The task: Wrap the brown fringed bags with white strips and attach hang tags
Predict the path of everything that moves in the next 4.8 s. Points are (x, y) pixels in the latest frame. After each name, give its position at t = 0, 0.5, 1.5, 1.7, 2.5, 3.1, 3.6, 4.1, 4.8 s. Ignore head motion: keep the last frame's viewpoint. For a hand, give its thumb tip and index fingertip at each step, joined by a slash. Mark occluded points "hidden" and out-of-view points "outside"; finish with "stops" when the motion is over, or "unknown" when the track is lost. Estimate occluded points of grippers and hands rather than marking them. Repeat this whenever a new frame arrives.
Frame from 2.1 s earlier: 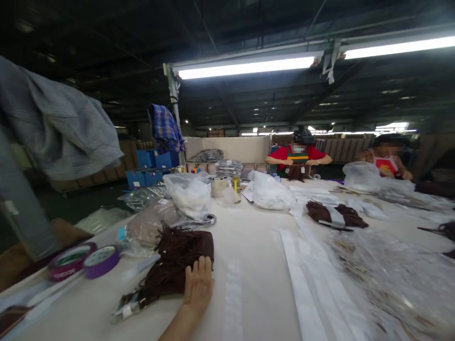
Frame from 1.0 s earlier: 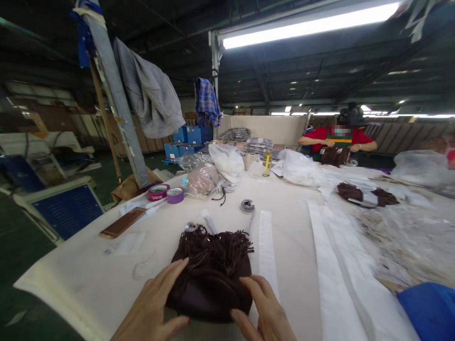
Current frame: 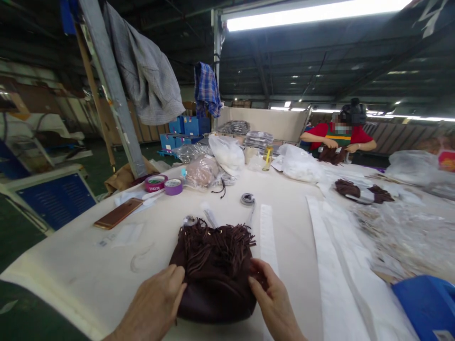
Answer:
brown fringed bag: (213, 273) (212, 272) (275, 263) (278, 264) (275, 258) (268, 260) (272, 261) (274, 263) (275, 266)
left hand: (180, 285)/(178, 296) (170, 298)/(173, 267) (256, 267)/(250, 260) (261, 274)/(249, 250) (255, 256)/(243, 238) (247, 258)/(236, 243) (251, 260)/(239, 244) (254, 259)/(241, 249) (255, 258)/(247, 250)
right hand: (250, 276)/(249, 261) (241, 318)/(246, 280) (311, 300)/(307, 296) (310, 296)/(307, 285) (318, 289)/(312, 267) (318, 283)/(316, 269) (308, 274)/(306, 263) (304, 276)/(321, 282) (305, 280)/(308, 277)

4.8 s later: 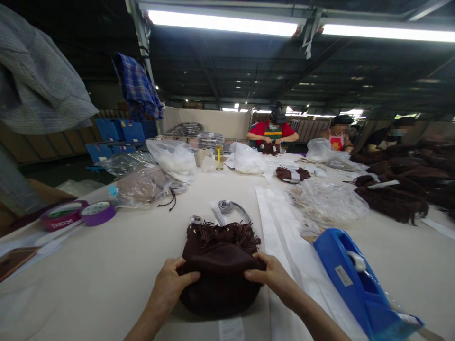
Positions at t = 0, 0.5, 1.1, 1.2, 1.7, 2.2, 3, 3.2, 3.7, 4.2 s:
left hand: (200, 269)/(193, 262) (201, 275)/(197, 257) (211, 280)/(207, 266) (211, 284)/(209, 266) (201, 281)/(209, 278) (206, 265)/(208, 270) (201, 283)/(203, 290) (202, 286)/(205, 294) (175, 290)/(175, 293) (188, 281)/(181, 265)
right hand: (247, 273)/(251, 267) (248, 284)/(259, 278) (250, 287)/(261, 280) (250, 285)/(262, 280) (249, 287)/(261, 277) (248, 286)/(257, 274) (262, 279)/(253, 279) (254, 286)/(238, 275) (232, 295)/(224, 293) (240, 284)/(232, 285)

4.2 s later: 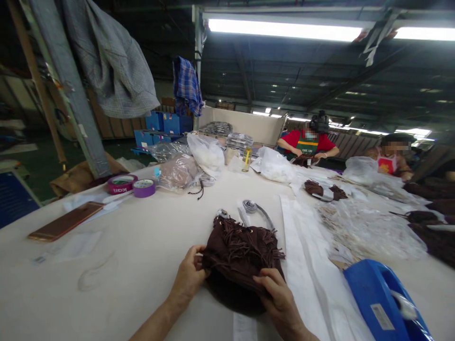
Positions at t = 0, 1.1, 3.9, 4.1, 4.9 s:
brown fringed bag: (242, 264) (245, 260) (260, 252) (256, 251) (248, 258)
left hand: (213, 265)/(208, 249) (210, 260)/(207, 260) unknown
right hand: (261, 284)/(253, 282) (265, 291)/(259, 288) (276, 286)/(282, 272) (272, 280)/(283, 284) (278, 299)/(284, 296)

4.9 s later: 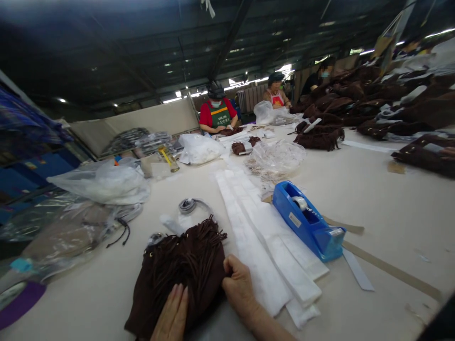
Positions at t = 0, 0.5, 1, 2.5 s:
right hand: (227, 285)/(229, 278) (230, 287)/(221, 282) (203, 277)/(204, 264) (180, 315)/(177, 290)

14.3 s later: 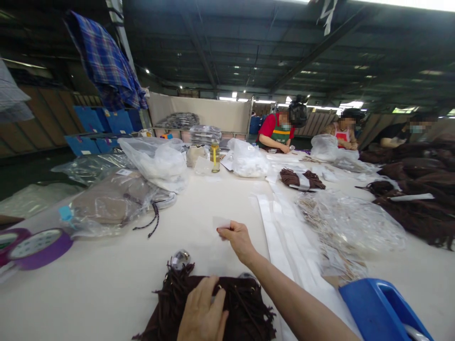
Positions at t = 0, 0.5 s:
brown fringed bag: (212, 311) outside
white wrapping strip: (223, 239) (213, 249)
left hand: (216, 303)/(222, 290) (215, 339)/(224, 310)
right hand: (219, 229)/(222, 234) (211, 246)/(215, 257)

